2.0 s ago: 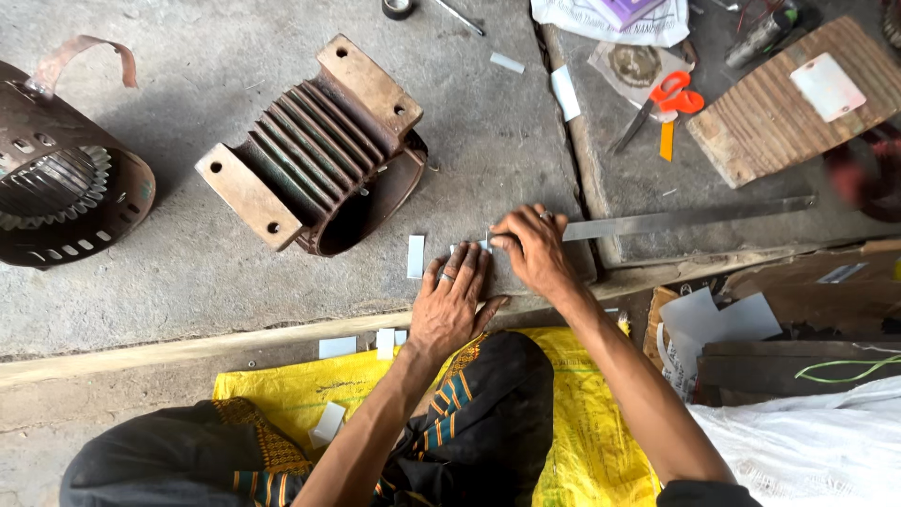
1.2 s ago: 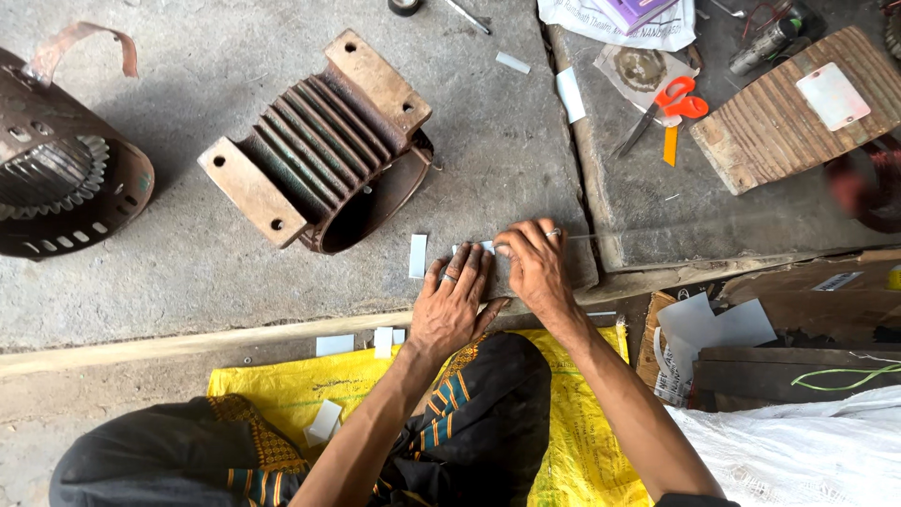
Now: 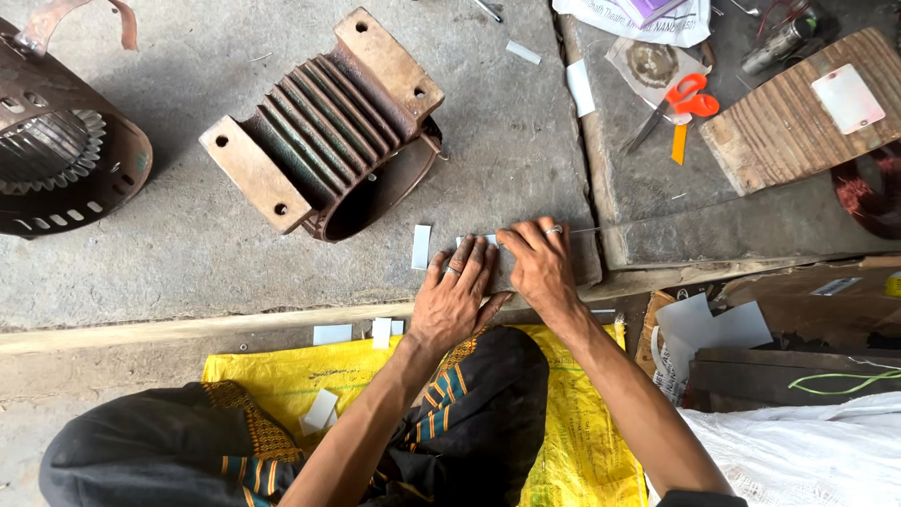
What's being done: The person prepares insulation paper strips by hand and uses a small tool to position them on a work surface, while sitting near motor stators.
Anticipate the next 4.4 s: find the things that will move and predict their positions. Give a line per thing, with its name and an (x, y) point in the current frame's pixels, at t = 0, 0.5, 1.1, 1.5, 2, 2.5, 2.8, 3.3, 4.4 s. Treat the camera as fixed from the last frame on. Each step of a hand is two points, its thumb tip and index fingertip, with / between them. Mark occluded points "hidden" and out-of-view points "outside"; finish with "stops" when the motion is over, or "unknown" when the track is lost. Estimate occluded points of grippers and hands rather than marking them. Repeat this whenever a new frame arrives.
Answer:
long steel ruler: (664, 215) (679, 220) (660, 224) (723, 227) (723, 188) stops
orange-handled scissors: (669, 104) (669, 104) (669, 104) (669, 104) (669, 104) (683, 112) (691, 84) (592, 248) (580, 230)
right hand: (521, 249)/(502, 232) (520, 234)/(530, 229) (504, 269)/(510, 246) (547, 207)/(543, 198) (660, 164)/(654, 127) (649, 134)/(639, 110) (668, 74)/(663, 71) (535, 256)/(531, 248) (519, 240)/(518, 233)

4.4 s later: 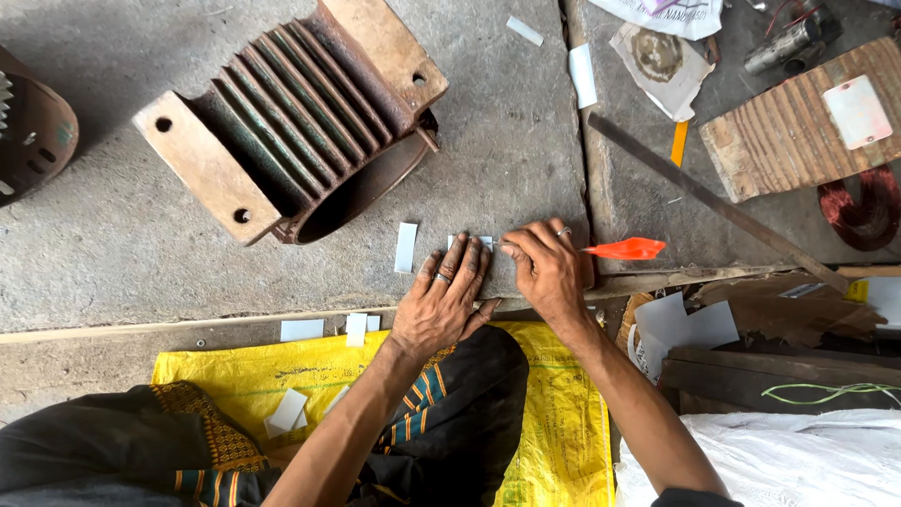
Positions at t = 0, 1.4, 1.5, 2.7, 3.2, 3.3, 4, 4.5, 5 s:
orange-handled scissors: (580, 249) (582, 252) (581, 249) (583, 244) (578, 246) (578, 247) (598, 259) (658, 340) (646, 328)
white insulation paper strip: (405, 248) (405, 248) (405, 248) (405, 248) (405, 248) (405, 248) (405, 248) (382, 288) (414, 341)
left hand: (496, 304)/(484, 248) (495, 304)/(482, 249) (496, 304)/(483, 249) (495, 304)/(482, 248) (492, 301)/(480, 246) (493, 301)/(480, 246) (497, 301)/(479, 244) (492, 237)/(487, 228) (468, 227)/(459, 221)
right hand: (508, 245)/(508, 238) (509, 248)/(514, 239) (505, 249)/(512, 240) (497, 245)/(512, 236) (497, 238)/(509, 229) (497, 239)/(509, 229) (505, 248)/(510, 231) (564, 277)/(567, 268) (550, 264)/(554, 257)

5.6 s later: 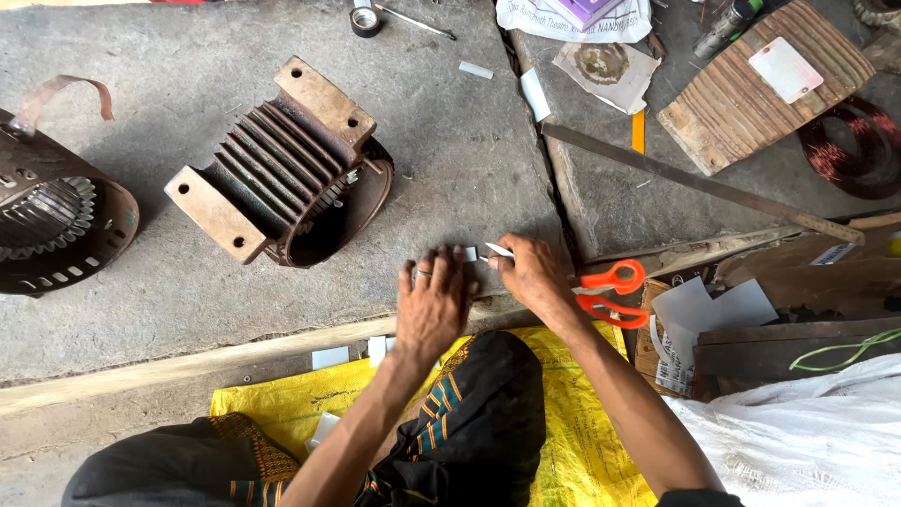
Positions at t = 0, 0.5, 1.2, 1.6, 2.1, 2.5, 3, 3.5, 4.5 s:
orange-handled scissors: (566, 279) (562, 268) (567, 265) (563, 265) (576, 252) (572, 266) (573, 275) (578, 278) (569, 282)
white insulation paper strip: (459, 255) (454, 254) (458, 256) (458, 255) (458, 253) (464, 254) (470, 249) (476, 258) (477, 260)
left hand: (474, 284)/(457, 244) (486, 298)/(469, 253) (487, 304)/(470, 254) (489, 304)/(472, 254) (493, 308)/(468, 248) (463, 260)/(455, 242) (473, 245)/(465, 239) (480, 240)/(458, 237) (470, 246)/(457, 231)
right hand: (491, 258)/(497, 251) (485, 253)/(492, 247) (490, 255)/(497, 248) (482, 259)/(489, 249) (496, 245)/(502, 232) (500, 247)/(506, 241) (502, 249)/(507, 244) (504, 254)/(509, 243) (511, 279)/(494, 264)

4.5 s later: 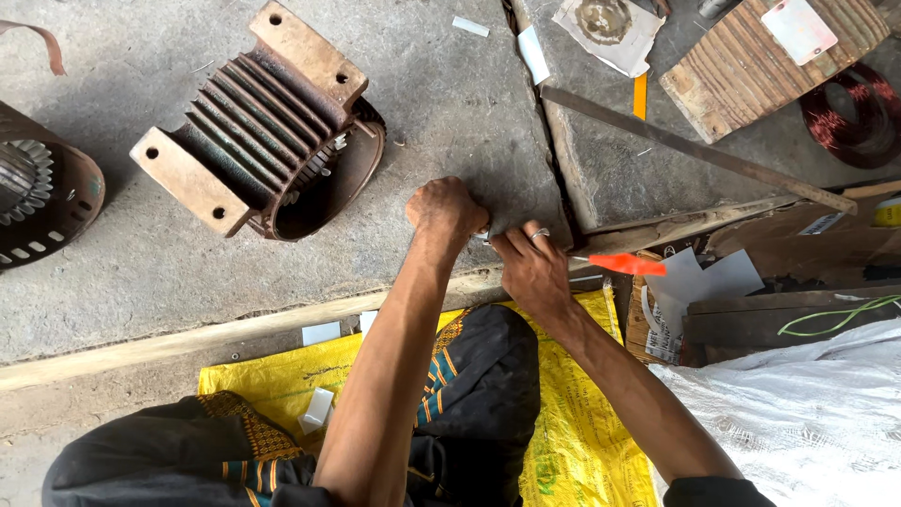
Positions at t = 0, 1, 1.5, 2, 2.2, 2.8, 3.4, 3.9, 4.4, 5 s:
white insulation paper strip: (477, 235) (475, 233) (473, 232) (474, 232) (473, 231) (471, 232) (471, 233) (472, 230) (463, 217) (458, 214)
left hand: (470, 221)/(455, 205) (476, 226)/(457, 210) (470, 226)/(454, 216) (466, 218)/(450, 204) (472, 220)/(450, 205) (469, 222)/(451, 209) (468, 223)/(448, 210) (472, 222)/(447, 203) (483, 257)/(480, 222) (491, 272)/(476, 227)
right hand: (514, 254)/(496, 239) (513, 246)/(521, 243) (527, 251)/(499, 232) (529, 257)/(496, 237) (523, 254)/(496, 241) (525, 253)/(497, 229) (527, 253)/(496, 229) (526, 245)/(497, 226) (527, 248)/(495, 223) (522, 247)/(493, 220)

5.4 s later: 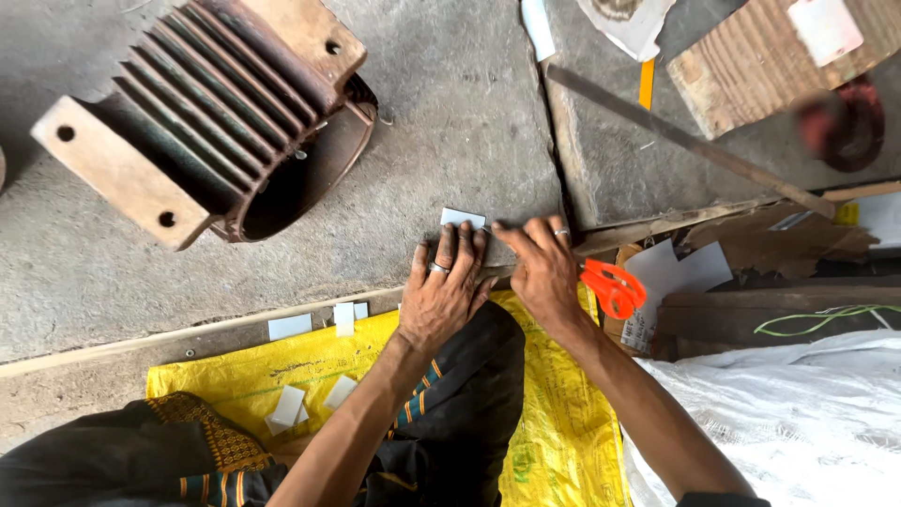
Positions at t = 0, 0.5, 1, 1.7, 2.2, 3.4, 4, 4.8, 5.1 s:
orange-handled scissors: (567, 265) (563, 258) (580, 358) (522, 414) (517, 413) (576, 287) (559, 282) stops
white insulation paper strip: (463, 220) (460, 217) (432, 229) (423, 219) stops
left hand: (491, 281)/(478, 230) (490, 280)/(475, 229) (465, 296)/(444, 250) (413, 329)/(397, 317) (467, 252)/(463, 244) (486, 298)/(482, 244) (489, 294)/(479, 237) stops
right hand: (525, 250)/(498, 222) (522, 242)/(499, 214) (551, 297)/(551, 282) (494, 380)/(485, 365) (488, 383)/(478, 364) (532, 272)/(506, 246) (509, 263)/(491, 240) (515, 264)/(493, 240) (516, 262)/(493, 240)

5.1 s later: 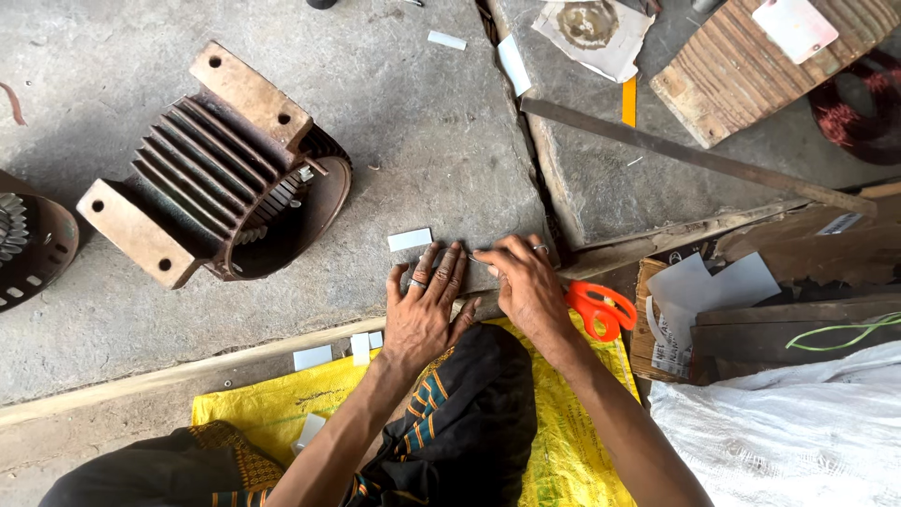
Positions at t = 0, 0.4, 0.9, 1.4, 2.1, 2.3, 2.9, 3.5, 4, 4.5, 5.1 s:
orange-handled scissors: (553, 287) (560, 290) (560, 251) (557, 263) (559, 250) (559, 249) (565, 249) (565, 247) (560, 239) (559, 228) (559, 236)
right hand: (509, 273)/(482, 253) (516, 270)/(492, 248) (522, 251)/(483, 241) (510, 246)/(482, 235) (524, 248)/(486, 236) (519, 248)/(482, 238) (521, 255)/(487, 247) (521, 255)/(487, 244) (504, 246)/(488, 238) (505, 241)/(492, 240) (486, 247)/(489, 237)

